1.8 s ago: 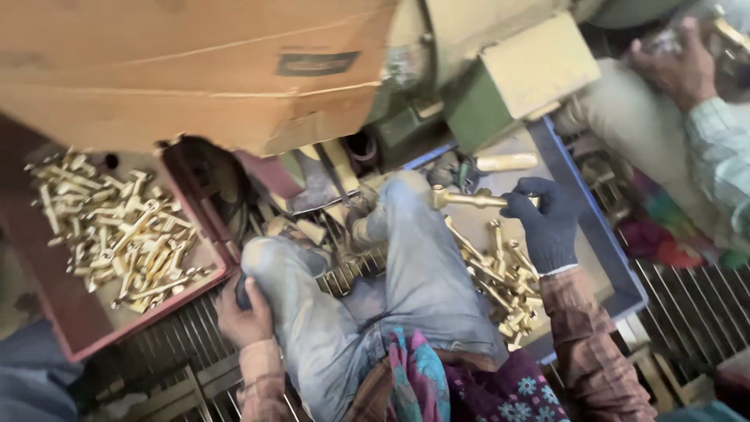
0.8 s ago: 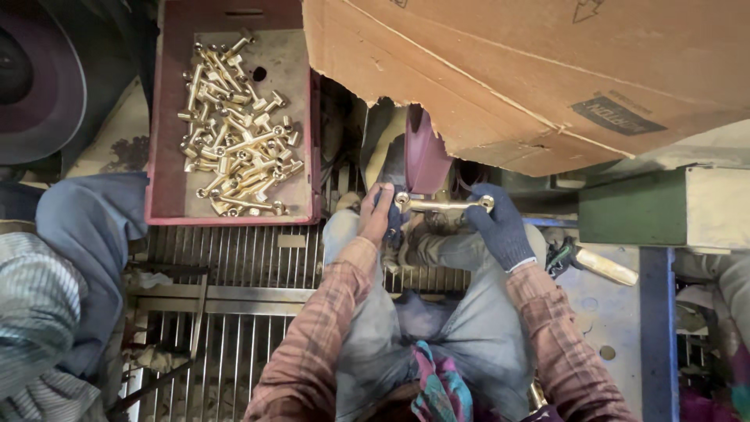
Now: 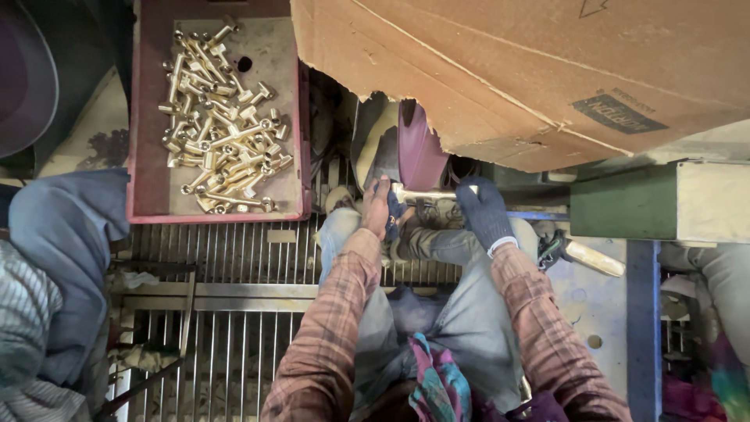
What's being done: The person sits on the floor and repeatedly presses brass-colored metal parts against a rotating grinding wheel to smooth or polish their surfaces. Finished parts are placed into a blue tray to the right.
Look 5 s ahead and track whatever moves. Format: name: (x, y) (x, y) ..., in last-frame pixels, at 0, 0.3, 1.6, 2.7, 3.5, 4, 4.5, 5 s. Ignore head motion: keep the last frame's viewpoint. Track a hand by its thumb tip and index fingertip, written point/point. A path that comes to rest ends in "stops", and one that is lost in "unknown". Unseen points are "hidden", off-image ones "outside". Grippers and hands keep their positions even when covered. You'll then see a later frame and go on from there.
brass T-shaped pipe fitting: (432, 195) (432, 193) (448, 200) (435, 191) (401, 189) (396, 184) (400, 183) (400, 177)
dark blue cloth pad: (394, 211) (393, 212) (394, 210) (392, 212) (346, 201) (349, 194) stops
left hand: (384, 177)/(389, 183) (386, 182)/(392, 184) (390, 181)/(393, 186) (392, 177)/(401, 188) (352, 177)/(356, 175) (349, 171)/(353, 172) (355, 176)/(361, 174) (355, 168)/(358, 176)
right hand: (461, 188)/(461, 186) (459, 184)/(457, 194) (474, 208)/(485, 187) (462, 177)/(459, 191) (439, 196)/(443, 174) (436, 188)/(433, 173) (442, 178)/(433, 171) (447, 166)/(437, 172)

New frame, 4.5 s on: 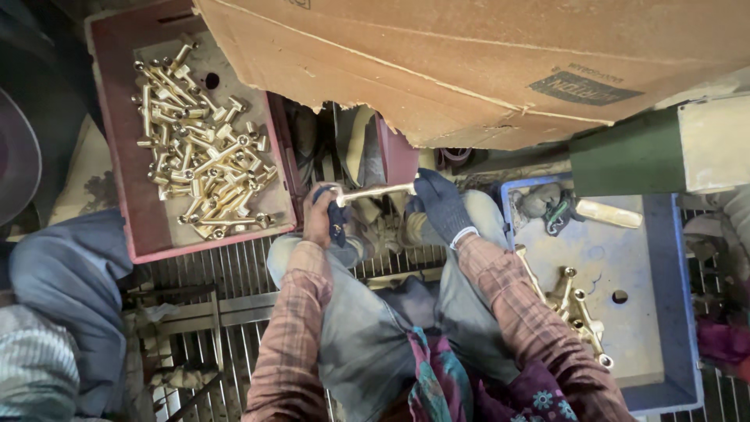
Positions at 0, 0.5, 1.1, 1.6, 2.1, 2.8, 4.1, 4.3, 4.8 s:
brass T-shaped pipe fitting: (377, 192) (379, 185) (377, 198) (377, 196) (378, 188) (424, 278) (419, 194) stops
dark blue cloth pad: (334, 216) (335, 212) (330, 224) (330, 215) (336, 219) (353, 302) (377, 212) stops
left hand: (332, 193)/(338, 189) (333, 183)/(338, 189) (329, 194)/(336, 200) (338, 194)/(336, 182) (338, 190)/(346, 183) (338, 272)/(352, 269) (365, 181)/(373, 185) stops
right hand: (418, 182)/(408, 175) (421, 168)/(414, 175) (421, 191)/(413, 194) (421, 195)/(413, 180) (418, 170)/(415, 187) (414, 282)/(401, 268) (442, 200)/(449, 182) (443, 193)/(448, 177) (441, 185)/(445, 174)

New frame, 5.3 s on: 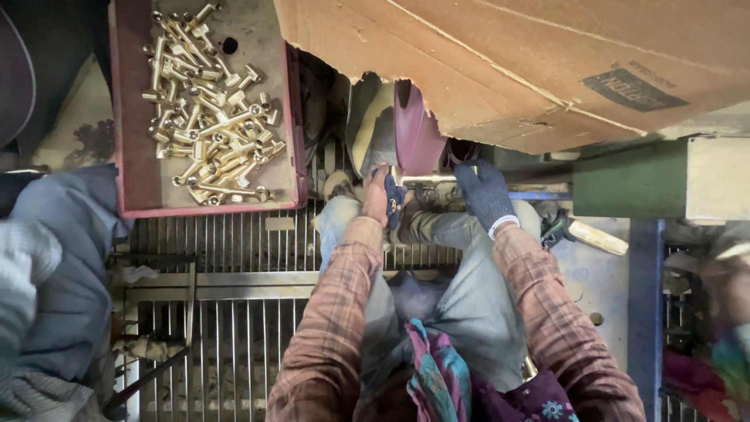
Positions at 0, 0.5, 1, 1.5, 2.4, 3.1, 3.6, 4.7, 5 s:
brass T-shaped pipe fitting: (432, 178) (431, 175) (449, 206) (442, 180) (436, 193) (428, 173) (427, 200) (394, 178) (393, 177)
dark blue cloth pad: (393, 197) (396, 195) (393, 224) (396, 192) (389, 220) (386, 193) (369, 218) (347, 188) (347, 188)
left hand: (383, 163)/(389, 169) (385, 164)/(396, 172) (389, 196)/(396, 200) (387, 159)/(392, 167) (384, 188)/(390, 190) (379, 158)/(390, 168) (379, 210)/(374, 193) (346, 158)/(353, 168) (352, 159)/(353, 166)
right hand: (461, 169)/(459, 173) (461, 161)/(461, 175) (482, 212)/(485, 193) (468, 182)/(478, 166) (471, 182)/(472, 194) (459, 164)/(457, 167) (483, 206)/(467, 200) (434, 180)/(432, 166) (435, 177)/(432, 164)

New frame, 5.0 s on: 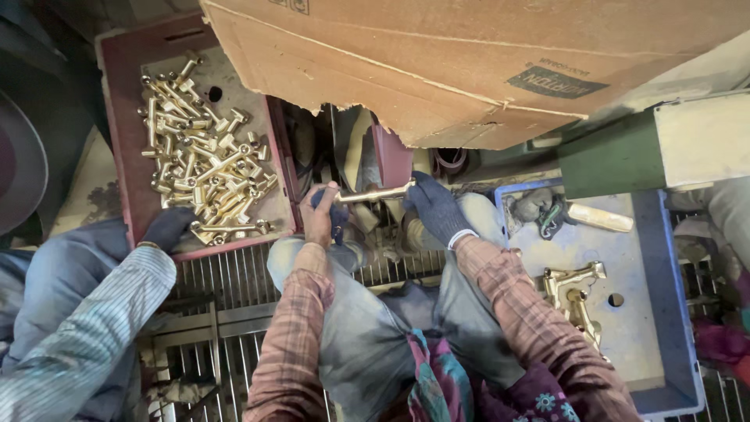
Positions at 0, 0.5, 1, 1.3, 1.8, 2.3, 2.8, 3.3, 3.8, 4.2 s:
brass T-shaped pipe fitting: (374, 195) (375, 190) (377, 189) (381, 215) (379, 194) (378, 196) (416, 215) (419, 198) (414, 189) (412, 187)
dark blue cloth pad: (333, 212) (336, 216) (333, 213) (331, 238) (332, 214) (337, 229) (360, 223) (373, 218) (380, 215) (385, 215)
left hand: (333, 184)/(336, 190) (330, 190)/(333, 190) (332, 187)/(335, 195) (333, 214)/(335, 212) (339, 189)/(339, 179) (339, 192)/(344, 201) (350, 200)/(360, 199) (365, 191)/(371, 195) (363, 182)/(373, 188) (368, 184)/(381, 191)
right hand: (413, 189)/(410, 177) (414, 177)/(406, 177) (419, 174)/(409, 183) (429, 206)/(419, 201) (423, 192)/(413, 181) (416, 177)/(414, 190) (443, 213)/(443, 205) (444, 195)/(445, 181) (435, 179)/(435, 184) (430, 175)/(435, 183)

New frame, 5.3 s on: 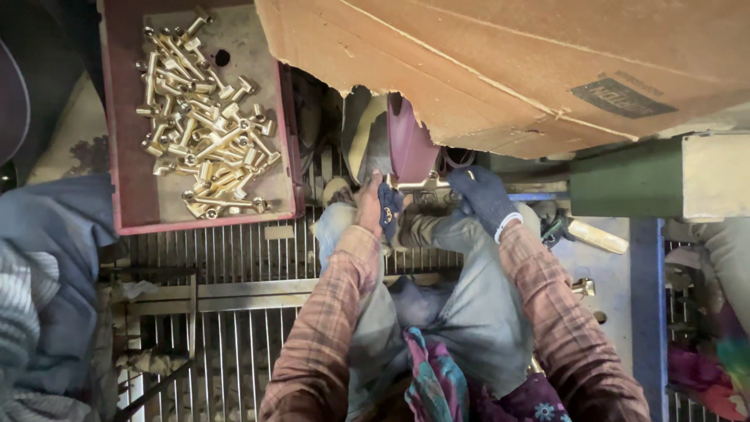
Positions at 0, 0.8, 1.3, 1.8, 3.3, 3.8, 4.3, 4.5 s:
brass T-shaped pipe fitting: (427, 184) (419, 224) (391, 194) (387, 185) (388, 182) (428, 274) (436, 282) (427, 272)
dark blue cloth pad: (389, 206) (360, 240) (339, 209) (344, 209) (345, 209) (358, 284) (333, 281) (371, 242)
left hand: (376, 172)/(386, 183) (374, 225)/(369, 214) (348, 186)/(348, 187) (349, 172)/(354, 179) (349, 175)/(354, 178) (360, 276)/(353, 260) (351, 278)/(337, 266) (375, 226)/(377, 217)
right hand: (451, 175)/(453, 181) (467, 228)/(458, 205) (433, 193)/(427, 179) (434, 178)/(425, 183) (432, 167)/(428, 186) (425, 266)/(403, 263) (448, 317)/(448, 301) (453, 294)/(455, 268)

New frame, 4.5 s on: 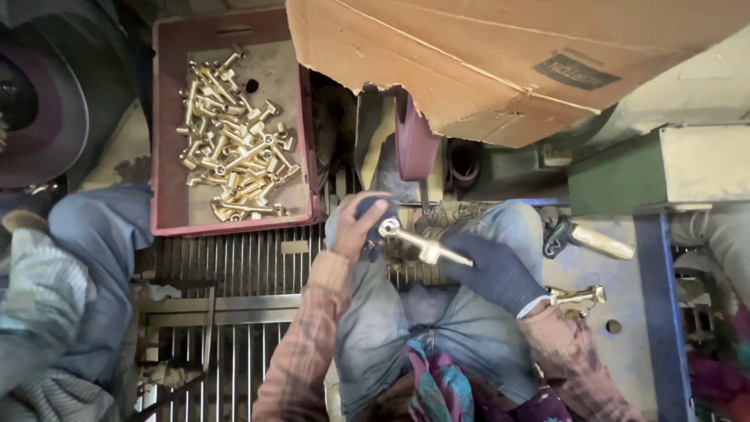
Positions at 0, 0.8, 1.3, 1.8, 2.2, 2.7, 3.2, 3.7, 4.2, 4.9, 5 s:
brass T-shaped pipe fitting: (427, 246) (435, 180) (432, 176) (441, 194) (439, 177) (434, 175) (445, 188) (430, 175) (425, 196) (393, 171) (393, 170)
dark blue cloth pad: (375, 220) (393, 197) (398, 202) (389, 208) (396, 194) (400, 202) (390, 201) (394, 200) (368, 210) (348, 181) (350, 182)
left hand: (379, 204)/(381, 197) (385, 167)/(396, 175) (386, 168)/(400, 178) (383, 184)/(389, 189) (388, 166)/(394, 172) (386, 166)/(404, 181) (383, 174)/(388, 181) (384, 165)/(397, 176) (384, 211)/(377, 195) (361, 170)/(358, 164) (361, 167)/(358, 167)
right hand: (450, 266)/(452, 240) (455, 173)/(460, 165) (450, 162)/(454, 172) (465, 192)/(469, 180) (459, 177)/(465, 166) (455, 171)/(457, 174) (470, 191)/(478, 172) (455, 169)/(453, 173) (474, 191)/(460, 190) (435, 171)/(429, 163) (435, 169)/(429, 162)

